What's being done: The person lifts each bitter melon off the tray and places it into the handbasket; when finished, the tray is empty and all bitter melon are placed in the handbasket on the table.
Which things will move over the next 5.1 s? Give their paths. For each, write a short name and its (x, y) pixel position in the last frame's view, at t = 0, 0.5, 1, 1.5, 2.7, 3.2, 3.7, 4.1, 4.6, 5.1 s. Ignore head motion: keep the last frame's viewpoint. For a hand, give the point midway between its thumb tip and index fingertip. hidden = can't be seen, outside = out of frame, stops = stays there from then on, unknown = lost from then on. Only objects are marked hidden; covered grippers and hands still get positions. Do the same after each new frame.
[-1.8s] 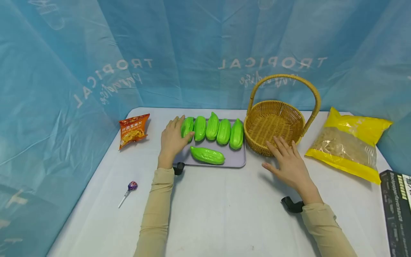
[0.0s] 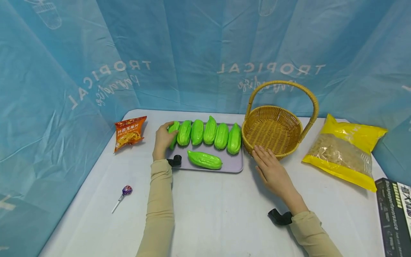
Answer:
green bitter melon: (173, 134) (172, 134) (174, 123) (190, 120) (240, 163) (240, 163) (241, 163) (241, 163) (241, 159) (254, 144)
left hand: (172, 126) (169, 124) (169, 115) (184, 111) (243, 114) (240, 142) (240, 158) (241, 162) (240, 158) (251, 141)

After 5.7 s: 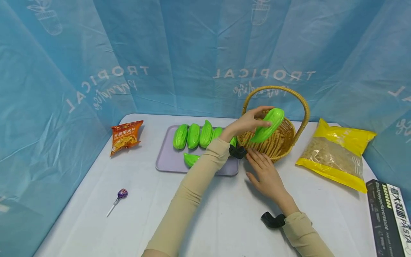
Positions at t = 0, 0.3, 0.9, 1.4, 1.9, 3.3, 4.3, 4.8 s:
green bitter melon: (269, 125) (271, 119) (275, 131) (279, 132) (276, 133) stops
left hand: (267, 116) (270, 108) (270, 121) (269, 117) (259, 114) (168, 114) (175, 129) (171, 126)

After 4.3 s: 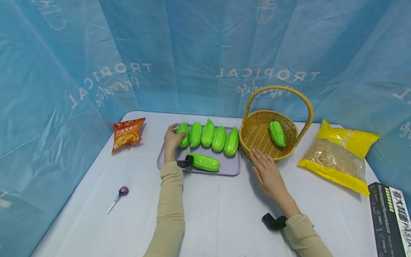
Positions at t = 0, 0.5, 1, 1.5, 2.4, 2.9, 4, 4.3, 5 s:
green bitter melon: (183, 135) (180, 131) (186, 123) (199, 117) (252, 118) (265, 116) (270, 134) stops
left hand: (177, 127) (173, 124) (178, 117) (192, 110) (248, 110) (262, 107) (266, 121) (268, 121) (271, 107)

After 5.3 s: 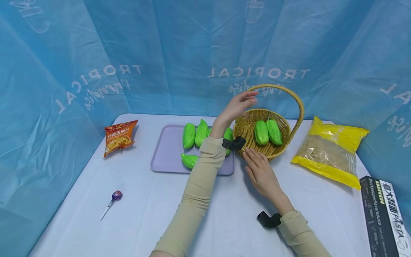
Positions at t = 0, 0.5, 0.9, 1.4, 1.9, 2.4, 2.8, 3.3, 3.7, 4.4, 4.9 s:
green bitter melon: (189, 136) (189, 136) (189, 136) (189, 136) (189, 136) (189, 136) (188, 136) (188, 127) (197, 122) (225, 112) (246, 112)
left hand: (252, 97) (219, 98) (204, 100) (184, 111) (182, 124) (184, 128) (182, 128) (181, 120) (190, 114) (217, 104) (240, 103)

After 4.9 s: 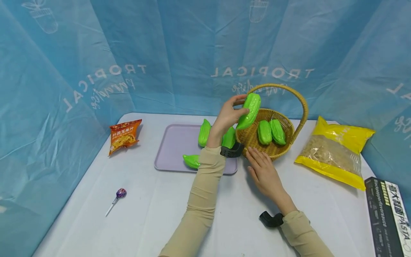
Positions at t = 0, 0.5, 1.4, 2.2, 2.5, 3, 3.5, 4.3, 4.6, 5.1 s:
green bitter melon: (249, 111) (261, 115) (260, 123) (254, 136) stops
left hand: (243, 103) (256, 107) (258, 116) (255, 123) (260, 118) (257, 106) (231, 105) (204, 127) (196, 135) (191, 151)

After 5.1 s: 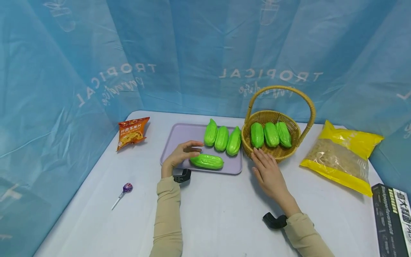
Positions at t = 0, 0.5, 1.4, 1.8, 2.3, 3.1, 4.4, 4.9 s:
green bitter melon: (207, 161) (207, 162) (213, 149) (218, 145) (234, 141) (261, 129) (275, 142) (274, 146)
left hand: (197, 149) (201, 156) (203, 142) (205, 139) (222, 136) (250, 124) (274, 135) (272, 139)

